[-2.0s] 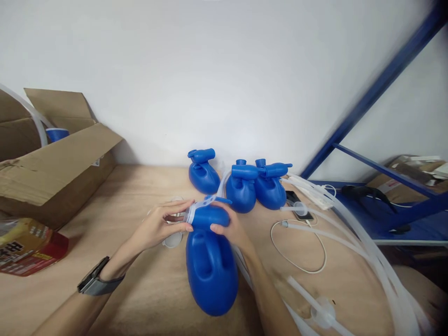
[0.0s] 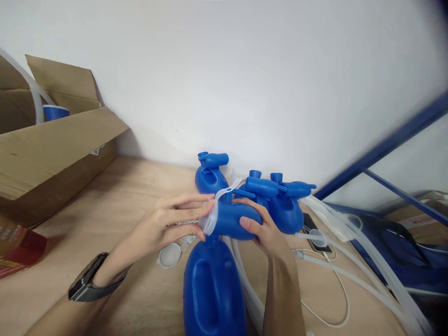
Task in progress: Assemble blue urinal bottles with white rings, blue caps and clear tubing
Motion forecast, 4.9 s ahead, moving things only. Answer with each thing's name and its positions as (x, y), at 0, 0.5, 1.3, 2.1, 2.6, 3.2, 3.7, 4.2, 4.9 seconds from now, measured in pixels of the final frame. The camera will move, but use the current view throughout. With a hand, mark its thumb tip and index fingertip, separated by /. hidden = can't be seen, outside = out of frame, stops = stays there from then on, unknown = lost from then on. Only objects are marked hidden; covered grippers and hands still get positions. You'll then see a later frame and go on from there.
blue spout cap: (234, 220) (228, 217) (205, 215) (203, 219) (201, 219) (204, 217) (210, 217) (209, 223) (206, 227)
clear lid with strap: (211, 217) (199, 213) (182, 194) (170, 209) (167, 207) (172, 212) (177, 216) (177, 223) (173, 228)
left hand: (203, 229)/(217, 206) (202, 216)/(211, 202) (184, 197)/(200, 188) (187, 194)/(197, 190) (189, 190)/(192, 199) (199, 196)/(197, 193) (198, 197)/(197, 193) (199, 201)/(196, 198) (197, 202)/(198, 201)
right hand: (237, 216)/(231, 204) (222, 222)/(224, 200) (196, 233)/(206, 194) (193, 228)/(199, 198) (193, 228)/(199, 198) (198, 228)/(203, 198) (200, 227)/(205, 196) (200, 234)/(202, 201) (198, 235)/(200, 201)

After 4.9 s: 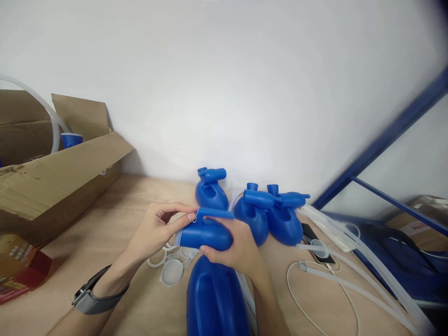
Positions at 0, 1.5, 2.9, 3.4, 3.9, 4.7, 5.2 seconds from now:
blue urinal bottle: (216, 301) (218, 306) (224, 316) (222, 315) (222, 316) (222, 324) (220, 322)
blue spout cap: (206, 233) (129, 224) (138, 228) stops
clear lid with strap: (178, 237) (144, 202) hidden hidden (155, 212) stops
white ring: hidden (155, 236) hidden (160, 234) (199, 233) (197, 239) hidden
left hand: (198, 214)/(199, 214) (149, 205)/(142, 204) unknown
right hand: (199, 246)/(200, 214) (202, 259)/(200, 222) (223, 289)/(224, 259) (220, 290)/(221, 261) (219, 291)/(220, 260) (216, 303)/(216, 266) (218, 322)/(214, 275)

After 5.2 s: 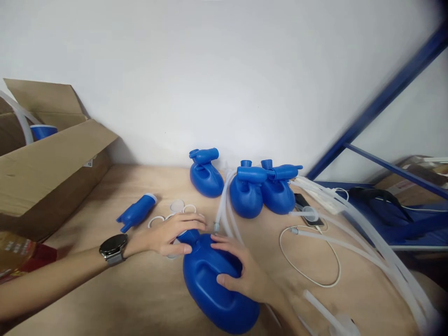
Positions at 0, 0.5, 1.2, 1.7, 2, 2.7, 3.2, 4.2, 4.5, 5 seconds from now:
blue urinal bottle: (217, 282) (214, 291) (212, 290) (217, 284) (219, 279) (216, 273) (215, 283) (212, 288) (212, 290) (210, 271)
white ring: hidden hidden hidden (185, 227) (186, 224) (187, 217) (182, 224) hidden hidden hidden
clear tube with cap: (335, 321) (335, 321) (335, 321) (335, 321) (335, 321) (339, 301) hidden (183, 237) (203, 193) (206, 148)
left hand: (190, 255)/(207, 232) (145, 330)/(180, 292) (174, 299)/(204, 271) (199, 212)/(199, 225) (210, 222)/(207, 217) (199, 224)/(198, 204) (184, 214)/(193, 190) unknown
right hand: (215, 282)/(210, 246) (217, 309)/(202, 263) (218, 296)/(203, 259) (215, 271)/(209, 243) (217, 259)/(215, 238) (350, 308)/(337, 282) unknown

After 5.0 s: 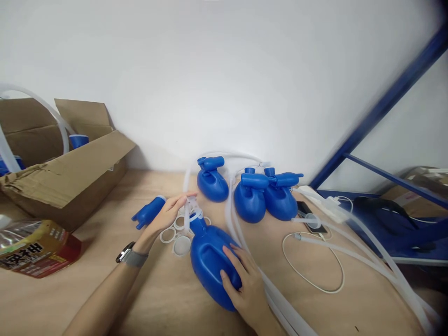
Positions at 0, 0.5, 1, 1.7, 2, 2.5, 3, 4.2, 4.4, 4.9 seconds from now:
blue urinal bottle: (216, 264) (220, 267) (222, 265) (223, 266) (223, 265) (222, 266) (220, 264) (222, 265) (223, 268) (223, 270)
clear tube with cap: (214, 155) (218, 156) (223, 169) (216, 171) (216, 171) (220, 185) (224, 187) (222, 187) (217, 178) (216, 182)
left hand: (187, 197)/(194, 194) (192, 205)/(200, 204) (195, 228)/(200, 227) (193, 239)/(203, 227) (194, 238)/(203, 227) (183, 254)/(203, 233) (199, 206)/(205, 196) (211, 216)/(205, 216) (203, 205)/(199, 206) (202, 229)/(195, 211)
right hand: (226, 268)/(222, 247) (234, 271)/(224, 249) (238, 268)/(227, 249) (241, 271)/(230, 250) (241, 271)/(230, 251) (241, 273)/(231, 248) (241, 273)/(229, 253) (238, 268)/(228, 247) (238, 268)/(230, 248) (237, 269)/(231, 249)

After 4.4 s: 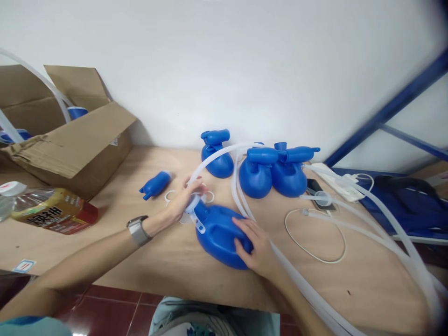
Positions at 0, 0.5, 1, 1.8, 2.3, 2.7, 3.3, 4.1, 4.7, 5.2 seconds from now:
left hand: (204, 178)/(201, 180) (204, 201)/(197, 184) (190, 204)/(187, 183) (188, 215)/(184, 187) (191, 217)/(184, 188) (192, 215)/(194, 194) (195, 206)/(180, 184) (204, 214)/(216, 207) (206, 212)/(215, 204) (206, 213)/(216, 209)

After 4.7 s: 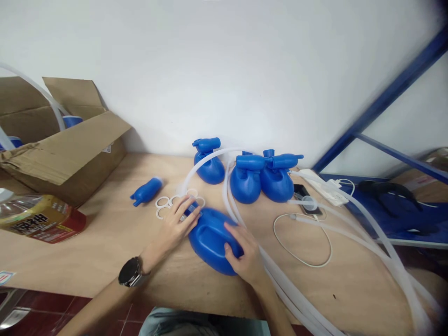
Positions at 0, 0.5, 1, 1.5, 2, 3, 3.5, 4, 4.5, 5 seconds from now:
blue urinal bottle: (214, 240) (215, 240) (215, 240) (214, 242) (218, 242) (208, 228) (205, 230) (197, 233) (203, 235) (203, 238)
clear tube with cap: (209, 157) (210, 157) (210, 155) (209, 158) (213, 155) (239, 99) (218, 86) (238, 52) outside (244, 144)
left hand: (194, 217)/(203, 209) (194, 218)/(204, 213) (198, 216)/(200, 214) (198, 214)/(200, 210) (198, 191)/(191, 167) (201, 136)/(208, 133) (179, 149)/(187, 147) (170, 152)/(181, 151) (196, 147)/(201, 145) (206, 139)/(210, 142)
right hand: (230, 240)/(222, 223) (230, 241)/(222, 223) (230, 242)/(223, 223) (231, 242)/(222, 224) (258, 269)/(259, 246) (274, 262)/(273, 245) (261, 153)/(294, 123) (269, 58)/(299, 33) (303, 54)/outside (265, 175)/(276, 163)

